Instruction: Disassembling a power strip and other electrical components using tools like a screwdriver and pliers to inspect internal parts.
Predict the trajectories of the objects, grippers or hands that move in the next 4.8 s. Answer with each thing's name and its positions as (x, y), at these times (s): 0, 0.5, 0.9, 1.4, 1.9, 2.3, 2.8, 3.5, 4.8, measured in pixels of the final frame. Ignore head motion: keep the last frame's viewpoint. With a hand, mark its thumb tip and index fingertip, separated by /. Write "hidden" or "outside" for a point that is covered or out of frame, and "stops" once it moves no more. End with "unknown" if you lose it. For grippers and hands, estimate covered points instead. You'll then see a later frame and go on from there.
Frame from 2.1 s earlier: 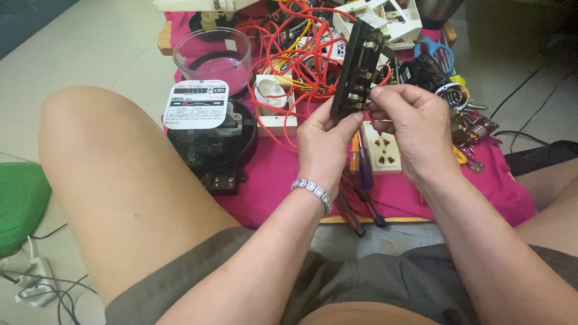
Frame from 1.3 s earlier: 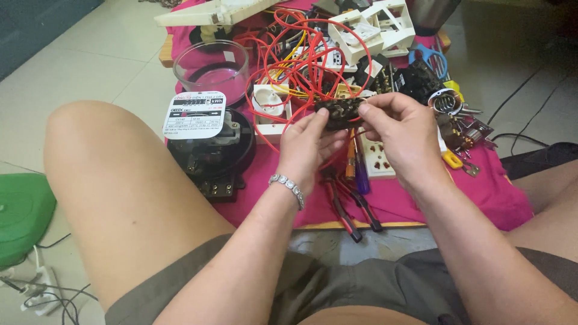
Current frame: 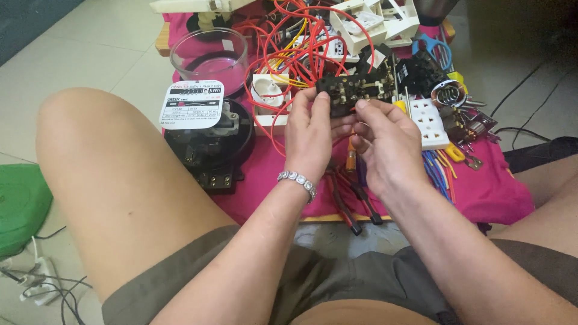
black socket plate with brass contacts: (352, 92) (340, 95) (338, 98) (332, 91) (328, 89) (328, 89) (328, 87) (333, 93) (343, 120)
short red wire piece: (353, 109) (346, 102) (346, 104) (344, 101) (345, 92) (341, 102) (342, 92) (349, 96) (346, 122)
left hand: (320, 94)/(327, 90) (306, 94)/(314, 94) (307, 95)/(313, 98) (309, 95)/(312, 99) (303, 96)/(306, 98) (303, 97)/(304, 97) (303, 94)/(306, 95) (308, 95)/(312, 99) (323, 107)/(324, 111)
right hand: (359, 102)/(367, 104) (362, 105)/(360, 81) (359, 107)/(362, 102) (358, 104)/(351, 109) (346, 114)/(370, 95) (358, 104)/(355, 115) (353, 117)/(368, 90) (377, 86)/(370, 95) (356, 121)/(362, 121)

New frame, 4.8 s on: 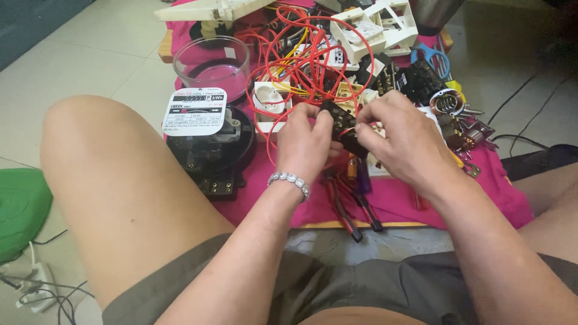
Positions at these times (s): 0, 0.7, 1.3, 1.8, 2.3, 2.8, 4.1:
black socket plate with brass contacts: (345, 128) (344, 113) (343, 111) (349, 117) (349, 119) (347, 118) (347, 115)
short red wire piece: (348, 131) (356, 122) (355, 120) (357, 122) (356, 122) (356, 124) (356, 117)
left hand: (325, 116)/(326, 120) (338, 118)/(326, 114) (343, 118)/(329, 115) (345, 125)/(332, 122) (346, 123)/(332, 123) (344, 125)/(329, 121) (349, 126)/(334, 122)
right hand: (358, 130)/(364, 130) (368, 122)/(372, 122) (369, 120)/(365, 118) (371, 119)/(366, 117) (370, 119)/(364, 118) (368, 124)/(368, 126) (365, 119)/(367, 114)

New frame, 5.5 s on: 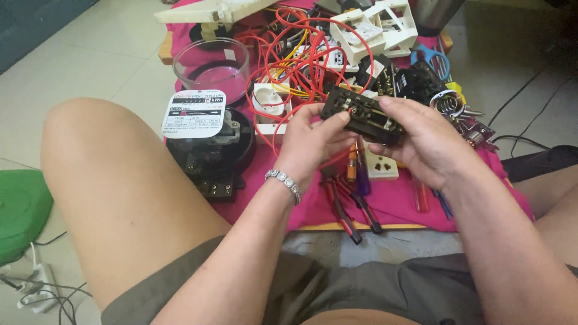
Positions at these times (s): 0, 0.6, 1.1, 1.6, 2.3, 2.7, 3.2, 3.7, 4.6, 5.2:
black socket plate with brass contacts: (363, 116) (360, 113) (358, 115) (354, 116) (349, 116) (350, 114) (344, 116) (345, 119) (315, 103) (313, 106)
left hand: (340, 117)/(333, 109) (352, 121)/(343, 103) (341, 114)/(336, 106) (338, 113)/(334, 110) (332, 111)/(330, 107) (326, 115)/(326, 116) (320, 118)/(323, 121) (327, 114)/(317, 121) (308, 112)/(303, 107) (305, 113)/(294, 103)
right hand: (386, 100)/(369, 106) (370, 105)/(376, 100) (368, 107)/(374, 102) (365, 105)/(372, 103) (358, 105)/(365, 104) (355, 108)/(369, 98) (350, 118)/(360, 102) (358, 115)/(362, 98) (401, 131)/(401, 129) (405, 145)/(417, 145)

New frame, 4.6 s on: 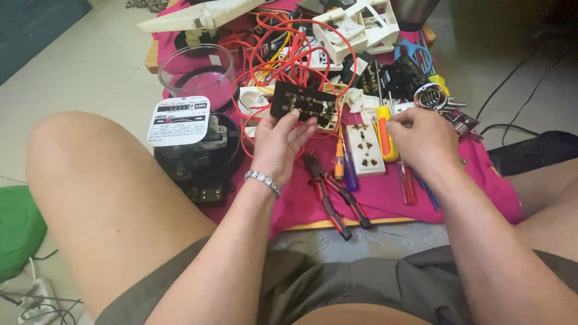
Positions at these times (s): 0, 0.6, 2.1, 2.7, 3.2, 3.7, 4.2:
black socket plate with brass contacts: (303, 103) (302, 105) (294, 108) (295, 107) (302, 104) (302, 103) (286, 95)
yellow-handled screwdriver: (383, 114) (383, 114) (364, 177) (367, 183) (376, 184) (370, 188) (418, 149)
left hand: (296, 111)/(291, 107) (294, 113)/(283, 103) (288, 119)/(276, 106) (290, 121)/(278, 104) (295, 119)/(284, 101) (295, 116)/(285, 98) (281, 109)/(265, 92)
right hand: (391, 126)/(392, 124) (395, 140)/(408, 139) (375, 216)/(376, 175) (381, 219)/(380, 186) (400, 197)/(385, 203) (382, 213)/(381, 208) (432, 164)/(417, 170)

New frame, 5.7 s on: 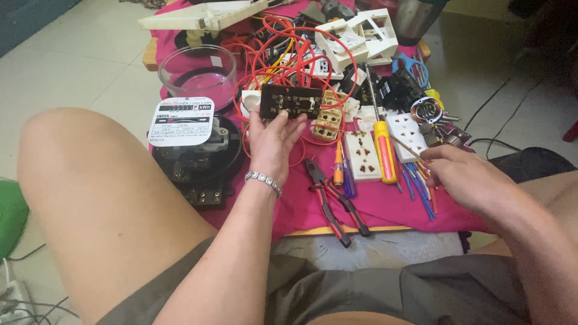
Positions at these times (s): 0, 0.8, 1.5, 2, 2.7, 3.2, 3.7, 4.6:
black socket plate with brass contacts: (291, 102) (298, 104) (299, 106) (300, 105) (303, 105) (304, 102) (307, 100) (309, 98)
red-handled long screwdriver: (423, 162) (364, 175) (365, 175) (366, 175) (364, 178) (368, 177) stops
left hand: (283, 115)/(274, 103) (290, 118)/(279, 101) (292, 119)/(281, 101) (292, 119)/(281, 101) (295, 120)/(286, 102) (295, 117)/(285, 100) (298, 115)/(288, 100) (300, 113)/(292, 98)
right hand: (434, 169)/(423, 160) (378, 199)/(367, 174) (379, 200)/(369, 176) (380, 199)/(370, 174) (378, 194)/(363, 175) (378, 198)/(370, 174) (377, 190)/(369, 182) (381, 192)/(367, 180)

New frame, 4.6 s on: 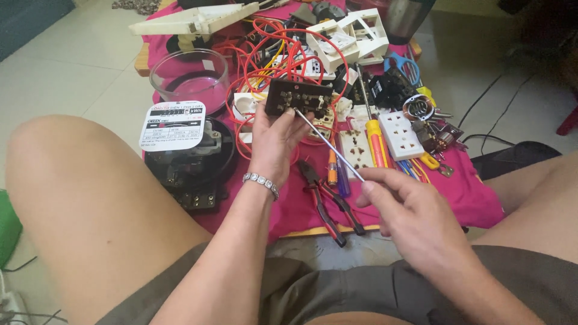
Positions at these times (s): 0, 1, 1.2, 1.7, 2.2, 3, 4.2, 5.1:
black socket plate with brass contacts: (299, 99) (300, 104) (294, 102) (292, 105) (296, 111) (309, 115) (332, 118) (323, 122)
red-handled long screwdriver: (359, 178) (359, 179) (366, 168) (359, 174) (355, 175) (392, 142) (350, 118) (342, 115)
left hand: (291, 114)/(282, 99) (291, 118)/(283, 101) (281, 114)/(281, 108) (276, 115)/(281, 113) (277, 112)/(282, 112) (281, 112)/(287, 116) (314, 113)/(307, 102) (303, 110)/(302, 115)
right hand: (371, 191)/(358, 179) (384, 178)/(349, 177) (380, 177)/(362, 162) (366, 185)/(351, 168) (360, 194)/(353, 172) (387, 158)/(393, 108) (357, 119)/(348, 139) (350, 126)/(343, 145)

